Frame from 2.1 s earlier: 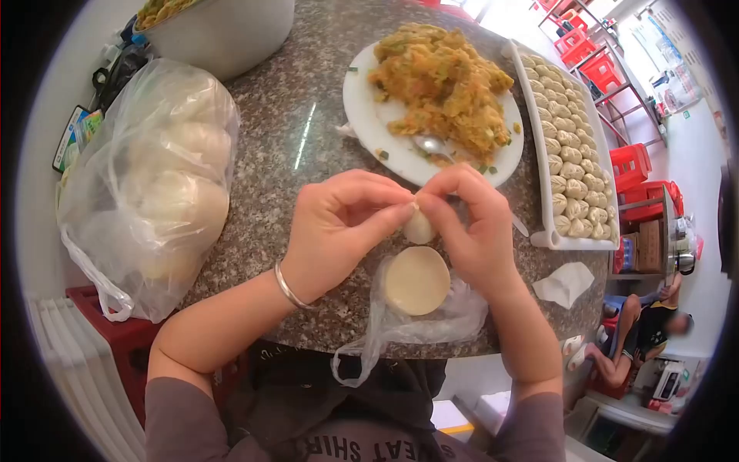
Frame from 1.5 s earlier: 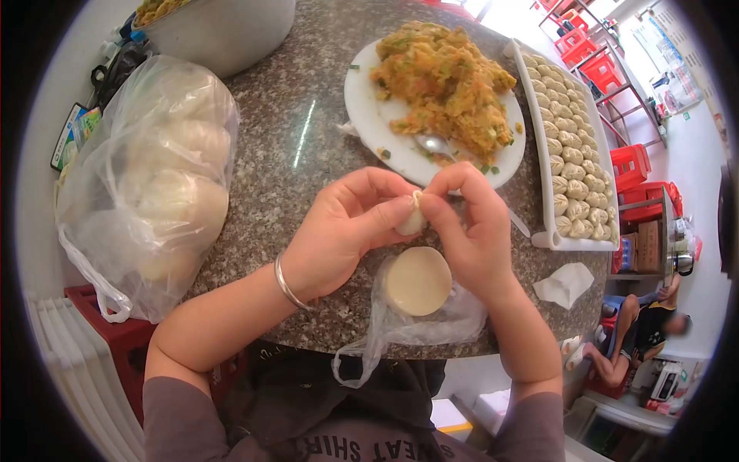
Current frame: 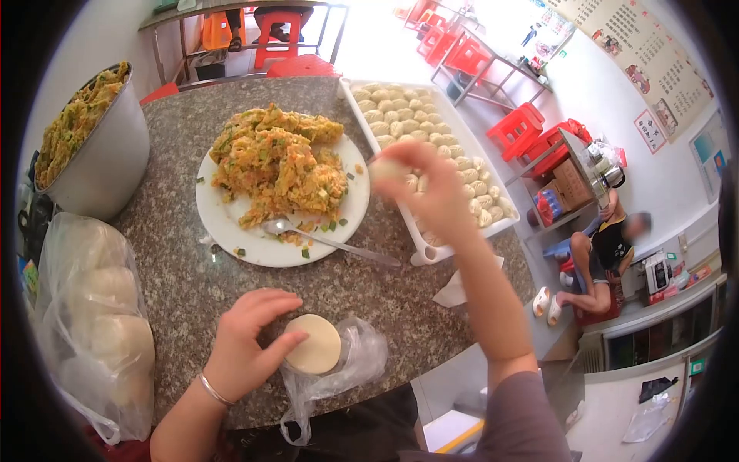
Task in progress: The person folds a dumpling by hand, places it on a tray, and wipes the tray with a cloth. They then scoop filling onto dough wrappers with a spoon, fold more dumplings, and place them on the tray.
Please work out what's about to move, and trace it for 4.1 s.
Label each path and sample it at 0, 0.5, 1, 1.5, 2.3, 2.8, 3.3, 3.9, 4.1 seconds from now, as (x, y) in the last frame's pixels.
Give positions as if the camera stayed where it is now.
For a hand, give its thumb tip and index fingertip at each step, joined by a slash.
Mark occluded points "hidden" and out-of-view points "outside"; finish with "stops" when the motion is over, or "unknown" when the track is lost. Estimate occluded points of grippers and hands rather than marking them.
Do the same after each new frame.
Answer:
metal spoon: (328, 243) (328, 243) (328, 243) (311, 221) (307, 237) (308, 254) (286, 288) (283, 286) (285, 279)
pleated dumpling: (387, 173) (478, 158) hidden hidden hidden hidden hidden hidden hidden
round dough wrapper / dumpling: (313, 343) (313, 343) (312, 339) (277, 301) (248, 284) (244, 285) (246, 288) (248, 279) (237, 275)
left hand: (296, 331)/(294, 307) (301, 336)/(294, 322) (303, 342)/(301, 332) (258, 298)/(277, 286) (216, 272)/(247, 262) (203, 267)/(237, 257) (209, 267)/(243, 260) (205, 266)/(243, 252) (206, 265)/(234, 243)
right hand: (377, 182)/(384, 159) (474, 144)/(477, 148) (339, 267)/(333, 222) (342, 256)/(322, 232) (321, 262)/(307, 243) (332, 296)/(312, 270) (328, 317)/(302, 293) (331, 318)/(303, 294) (335, 312)/(306, 291)

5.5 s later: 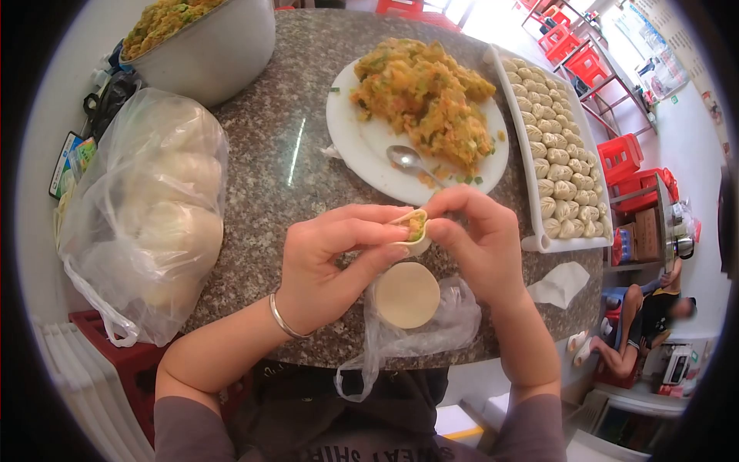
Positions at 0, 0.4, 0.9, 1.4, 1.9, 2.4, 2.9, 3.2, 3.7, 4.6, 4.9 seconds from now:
round dough wrapper / dumpling: (412, 231) (400, 223) (398, 233) (409, 238) (414, 242) (415, 236) (415, 233) (417, 240) (416, 237) (412, 247) (410, 248)
left hand: (396, 249)/(401, 229) (394, 239)/(393, 209) (388, 241)/(376, 228) (396, 248)/(397, 228) (399, 247)/(405, 230) (394, 243)/(399, 229) (395, 233)/(399, 222) (397, 246)/(402, 235) (395, 237)/(401, 217) (395, 247)/(401, 233) (394, 243)/(396, 231)

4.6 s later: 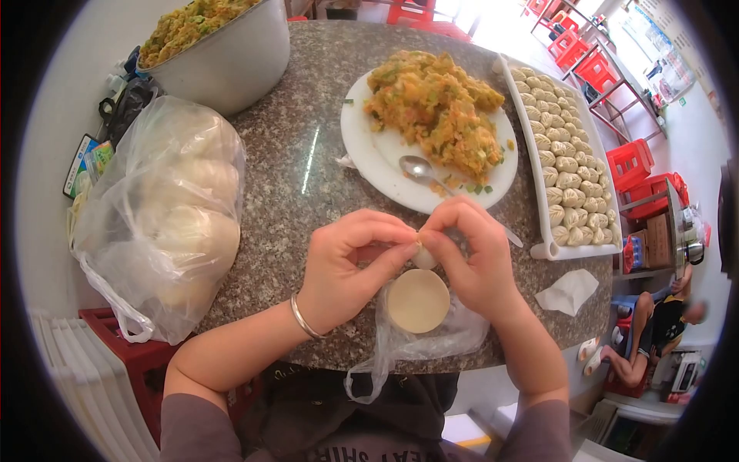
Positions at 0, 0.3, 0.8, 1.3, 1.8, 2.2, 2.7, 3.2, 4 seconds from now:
metal spoon: (449, 192) (449, 192) (449, 192) (449, 192) (449, 192) (449, 192) (449, 192) (449, 192) (477, 200)
round dough wrapper / dumpling: (423, 253) (420, 254) (415, 251) (418, 249) (419, 246) (440, 238) (600, 163) (590, 150) hidden
round dough wrapper / dumpling: (418, 300) (418, 300) (418, 300) (418, 300) (418, 300) (418, 300) (418, 303) (403, 248) (395, 242)
left hand: (406, 253)/(412, 239) (405, 250)/(407, 237) (407, 243)/(410, 233) (411, 248)/(421, 226) (397, 224)/(432, 222) (410, 248)/(421, 220) (418, 300)/(421, 281) (391, 224)/(399, 217) (385, 221)/(407, 223)
right hand: (427, 237)/(433, 233) (423, 236)/(428, 233) (423, 233)/(431, 231) (428, 230)/(437, 228) (442, 225)/(445, 222) (447, 266)/(450, 218) (601, 145)/(601, 147) (595, 136)/(595, 137) (500, 233)/(492, 208)

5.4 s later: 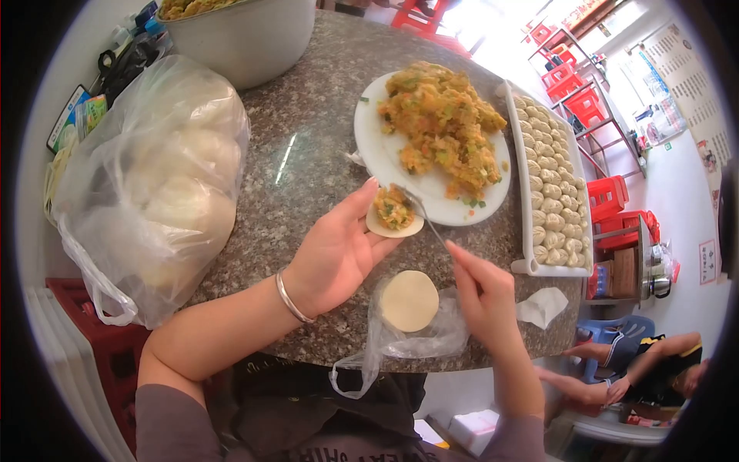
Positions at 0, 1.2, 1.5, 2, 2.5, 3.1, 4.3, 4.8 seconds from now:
metal spoon: (435, 232) (461, 201) stops
round dough wrapper / dumpling: (394, 214) (418, 218) (432, 221) (424, 231) (428, 244) (431, 243) (427, 241) (426, 248)
left hand: (365, 175)/(401, 187) (419, 240)/(417, 189) (419, 247)/(426, 219) (412, 242)/(418, 222) (416, 255)/(426, 237) (421, 249)/(428, 231) (414, 250)/(423, 238) (417, 257)/(419, 245)
right hand: (458, 268)/(452, 241) (444, 234)/(444, 218) (448, 224)/(442, 214) (440, 242)/(445, 222) (449, 242)/(446, 238) (446, 247)/(448, 240) (444, 243)/(451, 240) (439, 244)/(448, 240)

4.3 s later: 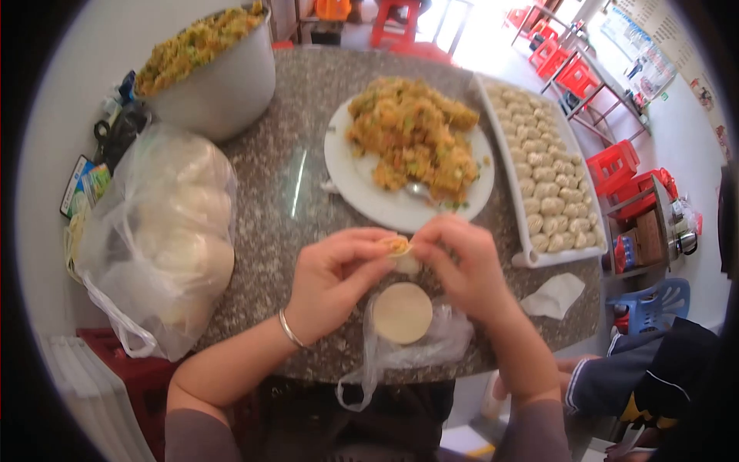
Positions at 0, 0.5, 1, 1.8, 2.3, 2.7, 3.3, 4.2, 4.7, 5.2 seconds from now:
right hand: (417, 253)/(423, 249) (411, 255)/(419, 250) (414, 253)/(420, 249) (408, 251)/(411, 250) (412, 247)/(417, 246) (406, 255)/(412, 251) (407, 250)/(413, 249) (410, 247)/(415, 246) (405, 254)/(408, 250) (400, 252)/(407, 248)

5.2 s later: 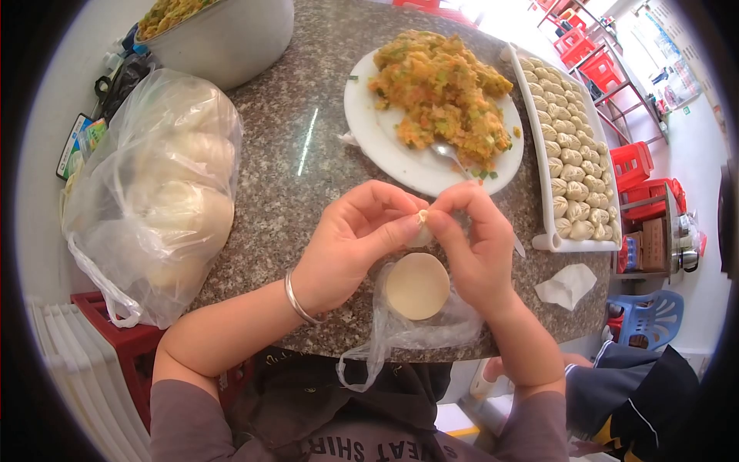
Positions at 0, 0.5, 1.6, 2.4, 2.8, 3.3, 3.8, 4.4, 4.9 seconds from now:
metal spoon: (468, 173) (468, 173) (468, 173) (468, 173) (472, 177) (462, 172) (416, 206) (428, 219) (443, 168)
round dough wrapper / dumpling: (420, 230) (428, 228) (605, 124) (597, 114) hidden hidden hidden hidden hidden
round dough wrapper: (417, 286) (417, 286) (417, 286) (421, 290) (420, 243) (398, 222) (382, 183) (372, 189) (394, 182)
left hand: (414, 221)/(418, 209) (411, 220)/(430, 206) (417, 285)/(426, 262) (418, 276)/(419, 263) (408, 217)/(410, 203) (389, 203)/(407, 198) (341, 157)/(386, 158) (334, 155)/(381, 160) (404, 216)/(394, 144)
right hand: (427, 219)/(435, 215) (447, 206)/(447, 203) (604, 114)/(605, 106) (601, 112)/(600, 109) (478, 221)/(482, 186) (475, 192)/(467, 168) (448, 247)/(435, 215) (457, 264)/(444, 230) (446, 205)/(445, 180)

